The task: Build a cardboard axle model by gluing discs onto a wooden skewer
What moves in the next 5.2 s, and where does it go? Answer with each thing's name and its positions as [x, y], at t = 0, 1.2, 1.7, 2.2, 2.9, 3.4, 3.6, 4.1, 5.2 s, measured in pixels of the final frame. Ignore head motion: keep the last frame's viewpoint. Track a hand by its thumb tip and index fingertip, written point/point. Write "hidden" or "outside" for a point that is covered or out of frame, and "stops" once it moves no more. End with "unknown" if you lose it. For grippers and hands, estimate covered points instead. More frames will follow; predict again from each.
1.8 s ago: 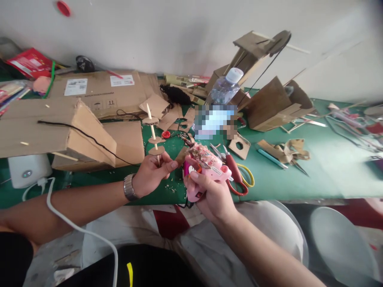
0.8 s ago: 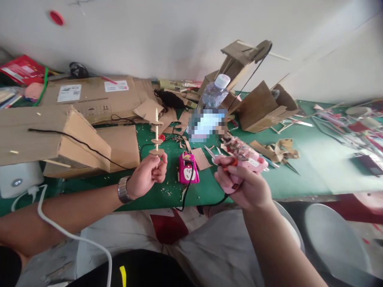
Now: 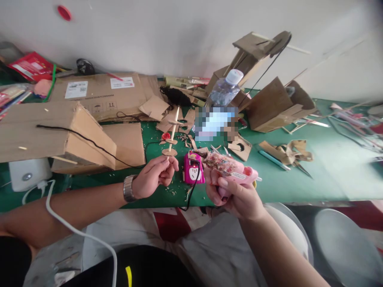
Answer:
wooden skewer with cardboard discs: [173, 135] [185, 146] [187, 147] [187, 148] [187, 148] stops
pink hot glue gun: [230, 168] [218, 177] stops
left hand: [174, 159]/[174, 170] [172, 164]/[180, 171] stops
right hand: [220, 178]/[217, 188] [199, 187]/[194, 169] [200, 182]/[191, 169] [201, 183]/[191, 166] stops

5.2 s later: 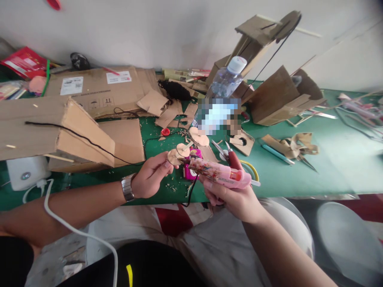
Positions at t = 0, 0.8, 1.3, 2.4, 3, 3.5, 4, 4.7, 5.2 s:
wooden skewer with cardboard discs: [189, 146] [188, 145] [188, 145] [189, 146] [189, 146] [188, 147] [187, 145] [189, 148] [182, 137]
pink hot glue gun: [222, 174] [222, 175] [222, 175] [223, 175] [223, 175] [223, 175] [223, 175] [225, 176] [240, 168]
left hand: [170, 163]/[177, 169] [168, 162]/[175, 172] [172, 165]/[172, 159] [170, 166]/[174, 162] [169, 165]/[175, 163] [170, 164]/[174, 165] [169, 164]/[172, 168] [170, 164]/[175, 166] [169, 157]/[172, 163]
right hand: [202, 180]/[189, 162] [202, 180]/[189, 162] [202, 181]/[189, 162] [202, 180]/[190, 163] [202, 179]/[190, 162] [202, 179]/[189, 162] [201, 180]/[188, 165] [202, 181]/[193, 166] [216, 171]/[210, 157]

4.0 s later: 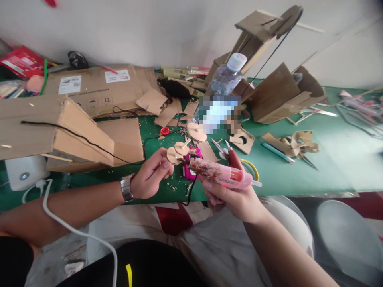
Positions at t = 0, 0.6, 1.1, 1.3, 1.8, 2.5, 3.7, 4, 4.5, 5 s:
wooden skewer with cardboard discs: [186, 143] [189, 147] [181, 136] [188, 146] [201, 160] [201, 166] [203, 167] [193, 154] [180, 148] [183, 171]
pink hot glue gun: [223, 174] [224, 175] [240, 167] [246, 158] [232, 161] [218, 161] [216, 162] [232, 159] [222, 174] hidden
left hand: [169, 163]/[171, 167] [169, 163]/[174, 165] [168, 156]/[172, 162] [172, 162]/[174, 169] [181, 171]/[180, 180] [184, 172]/[179, 184] [181, 175]/[180, 184] [177, 164]/[177, 174] [160, 151]/[167, 168] [174, 165]/[182, 170]
right hand: [201, 179]/[188, 164] [202, 180]/[192, 165] [215, 170]/[210, 156] [221, 161]/[221, 160] [198, 164]/[204, 169] [188, 170]/[193, 167] [182, 174]/[187, 171] [201, 165]/[212, 169] [198, 181]/[191, 164] unknown

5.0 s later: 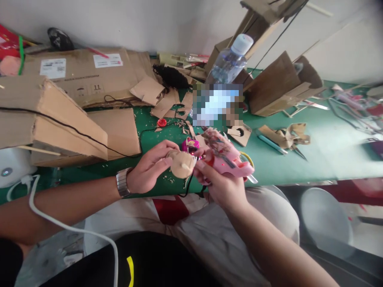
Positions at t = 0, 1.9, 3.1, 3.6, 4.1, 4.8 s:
wooden skewer with cardboard discs: [183, 163] [182, 181] [181, 189] [182, 184] [206, 167] [173, 121]
pink hot glue gun: hidden [213, 160] [205, 164] [210, 161] [217, 158] [228, 154]
left hand: [174, 157]/[182, 163] [179, 166]/[177, 163] [180, 171]/[179, 171] [179, 167]/[177, 166] [180, 167]/[182, 164] [169, 143]/[171, 143]

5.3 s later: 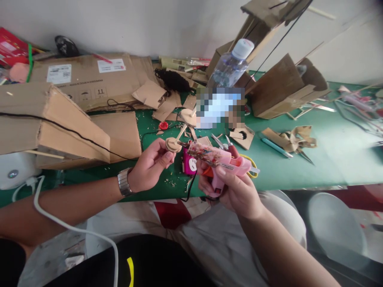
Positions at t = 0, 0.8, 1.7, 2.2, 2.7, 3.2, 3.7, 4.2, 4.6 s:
wooden skewer with cardboard discs: [181, 132] [181, 132] [184, 138] [185, 140] stops
right hand: [215, 165]/[204, 172] [211, 167]/[206, 176] [202, 171]/[197, 162] [201, 171]/[195, 156] [198, 171]/[193, 155] [196, 170]/[190, 155] stops

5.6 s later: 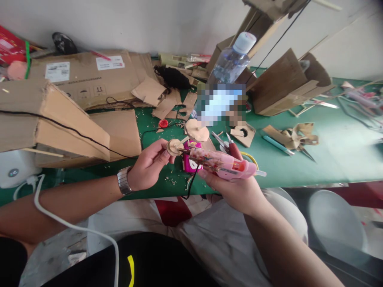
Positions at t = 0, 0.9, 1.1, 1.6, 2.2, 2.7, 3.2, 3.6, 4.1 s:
wooden skewer with cardboard discs: [186, 140] [185, 140] [185, 141] [185, 141] [183, 141] [189, 148] [191, 142] [202, 156] [208, 158]
pink hot glue gun: [225, 164] [225, 165] [225, 165] [225, 165] [225, 165] [232, 165] [249, 155] [267, 149] [245, 152]
left hand: [171, 151]/[172, 159] [170, 150]/[173, 159] [170, 151]/[173, 160] [168, 151]/[173, 160] [168, 152]/[175, 160] [170, 153]/[172, 161] [173, 153]/[175, 162] [179, 164]/[180, 175] [182, 167]/[181, 178]
right hand: [194, 169]/[191, 153] [195, 168]/[189, 154] [195, 170]/[193, 154] [197, 169]/[188, 156] [194, 171]/[190, 155] [201, 169]/[197, 164] [220, 157]/[216, 152] [233, 147]/[240, 152] [210, 154]/[213, 156]

